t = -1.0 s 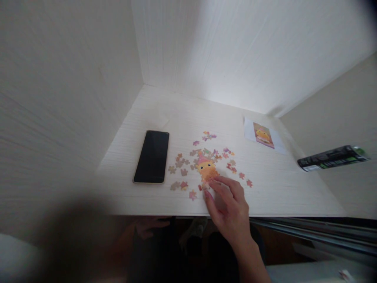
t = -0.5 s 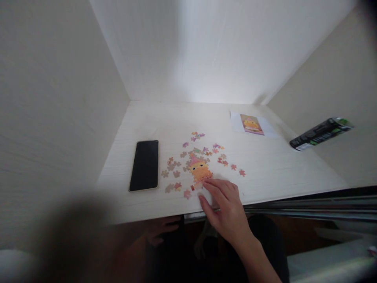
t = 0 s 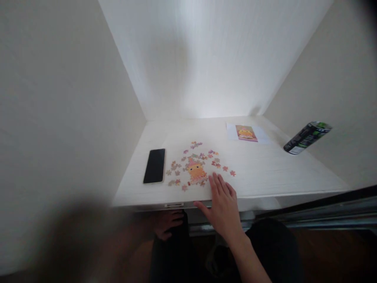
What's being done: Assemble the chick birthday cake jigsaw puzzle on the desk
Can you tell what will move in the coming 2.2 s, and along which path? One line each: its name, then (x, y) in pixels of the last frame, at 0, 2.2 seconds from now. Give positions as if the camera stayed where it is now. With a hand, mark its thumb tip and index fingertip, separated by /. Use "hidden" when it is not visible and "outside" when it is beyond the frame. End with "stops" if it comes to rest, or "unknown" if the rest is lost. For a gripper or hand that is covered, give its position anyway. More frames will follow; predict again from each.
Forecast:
left hand: (175, 237)/(182, 225) (182, 189)/(183, 177)
right hand: (197, 202)/(210, 178) (267, 276)/(255, 258)

